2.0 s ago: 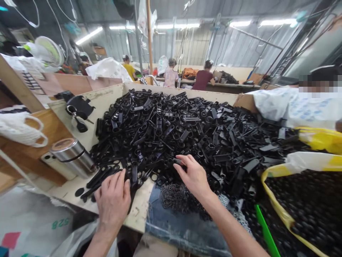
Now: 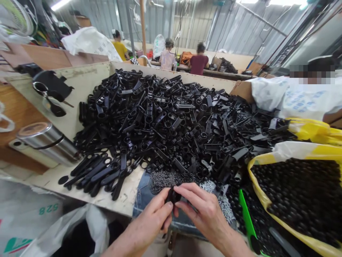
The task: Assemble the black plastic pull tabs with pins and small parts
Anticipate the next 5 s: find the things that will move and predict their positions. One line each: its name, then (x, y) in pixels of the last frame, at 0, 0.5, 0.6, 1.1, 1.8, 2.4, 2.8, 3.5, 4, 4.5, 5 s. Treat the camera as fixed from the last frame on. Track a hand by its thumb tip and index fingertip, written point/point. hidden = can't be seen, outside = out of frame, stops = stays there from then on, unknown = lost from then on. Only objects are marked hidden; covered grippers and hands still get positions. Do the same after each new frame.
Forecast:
black plastic pull tab with ring end: (171, 199) (173, 210) (172, 211) (163, 228) (156, 228) (157, 226) (159, 198) (161, 202) (159, 203) (160, 203) (162, 208)
thin metal pin tool: hidden hidden hidden hidden (179, 211) hidden hidden hidden hidden (202, 212) (201, 210)
left hand: (176, 201)/(177, 192) (175, 212)/(169, 198) (175, 212)/(170, 199) (156, 230)/(165, 214) (166, 234)/(163, 218) (161, 226)/(158, 214) (155, 198)/(158, 196) (157, 200)/(160, 201) (158, 202)/(161, 202) (174, 201)/(168, 210) (176, 209)/(171, 218)
right hand: (181, 199)/(173, 188) (184, 211)/(177, 200) (182, 212)/(175, 201) (170, 221)/(164, 225) (162, 212)/(156, 214) (168, 227)/(163, 209) (192, 207)/(188, 210) (194, 202)/(189, 205) (194, 206)/(189, 209) (178, 205)/(174, 208) (177, 211)/(175, 213)

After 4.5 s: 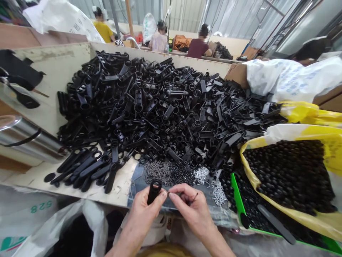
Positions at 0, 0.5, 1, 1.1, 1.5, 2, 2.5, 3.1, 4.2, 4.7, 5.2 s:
black plastic pull tab with ring end: (153, 193) (156, 197) (154, 200) (154, 200) (153, 201) (160, 203) (155, 198) (153, 196) (158, 199) (161, 197) (155, 194)
thin metal pin tool: (195, 197) (193, 196) (193, 206) (193, 207) (195, 207) hidden hidden (196, 211) hidden hidden (162, 199)
left hand: (167, 190)/(162, 198) (169, 197)/(165, 205) (164, 198)/(163, 205) (164, 199)/(163, 206) (166, 201)/(164, 208) (169, 208)/(167, 210) (170, 198)/(162, 206) (168, 192)/(163, 201) (167, 207)/(159, 192) (161, 204)/(158, 192) (156, 199)/(155, 189)
right hand: (171, 193)/(168, 196) (170, 199)/(168, 201) (169, 203)/(167, 206) (169, 205)/(167, 208) (169, 207)/(167, 211) (171, 211)/(172, 213) (169, 208)/(168, 209) (170, 201)/(168, 203) (167, 199)/(162, 196) (168, 202)/(160, 202) (174, 208)/(162, 200)

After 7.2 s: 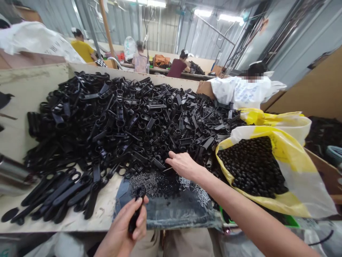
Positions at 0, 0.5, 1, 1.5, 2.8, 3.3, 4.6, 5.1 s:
black plastic pull tab with ring end: (136, 211) (150, 205) (141, 201) (144, 203) (132, 217) (71, 192) (91, 200) (91, 200)
flat black plastic lever piece: hidden (162, 197) (149, 205) (145, 206) hidden hidden hidden hidden
thin metal pin tool: (168, 168) (179, 213) hidden hidden hidden (102, 156) (160, 158) (170, 165)
left hand: (144, 198)/(147, 202) (151, 189)/(156, 191) (145, 196)/(144, 187) (148, 201)/(152, 194) (126, 227)/(133, 232) (81, 195)/(79, 182) (147, 192)/(150, 190) (146, 190)/(152, 189)
right hand: (174, 163)/(169, 165) (167, 189)/(161, 194) (161, 218)/(153, 210) (157, 225)/(149, 218) (127, 218)/(137, 229) (104, 160)/(106, 156) (164, 155)/(158, 153) (168, 168)/(164, 166)

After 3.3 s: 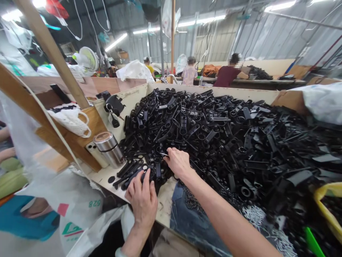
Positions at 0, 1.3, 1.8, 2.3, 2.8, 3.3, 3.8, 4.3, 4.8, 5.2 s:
black plastic pull tab with ring end: (143, 176) (156, 190) stops
black plastic pull tab with ring end: hidden (202, 217) (204, 220) (213, 224) (219, 232) (217, 231) (209, 241) (211, 254) (194, 228) (198, 215)
thin metal pin tool: (164, 154) (215, 172) (235, 185) (248, 217) outside (256, 236) (245, 232) (244, 240) outside hidden
left hand: (151, 182)/(150, 171) (209, 205)/(207, 204) (211, 204)/(211, 204) (219, 227)/(211, 215) (222, 240)/(218, 223) (215, 237)/(213, 217) (225, 245)/(208, 223) (226, 251)/(219, 245) (208, 234)/(203, 227) (197, 216)/(200, 220)
right hand: (165, 158)/(166, 155) (221, 170)/(213, 166) (234, 189)/(225, 183) (227, 223)/(219, 220) (237, 239)/(223, 229) (225, 227)/(214, 216) (218, 225)/(206, 219) (221, 244)/(208, 226) (243, 243)/(232, 234) (245, 233)/(239, 235)

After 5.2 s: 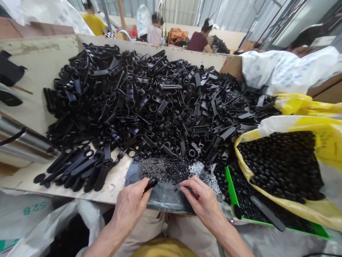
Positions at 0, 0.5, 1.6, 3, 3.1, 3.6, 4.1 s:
black plastic pull tab with ring end: (150, 185) (150, 185) (144, 191) (152, 206) (152, 205) (156, 202) (158, 203)
left hand: (149, 186)/(152, 189) (146, 186)/(150, 186) (158, 188)/(155, 197) (165, 201)/(161, 203) (165, 198)/(160, 203) (168, 196)/(165, 201) (160, 211)/(160, 191)
right hand: (184, 187)/(180, 190) (180, 189)/(176, 191) (160, 187)/(159, 190) (168, 203)/(165, 204) (168, 203)/(165, 204) (170, 200)/(167, 200) (164, 200)/(160, 198)

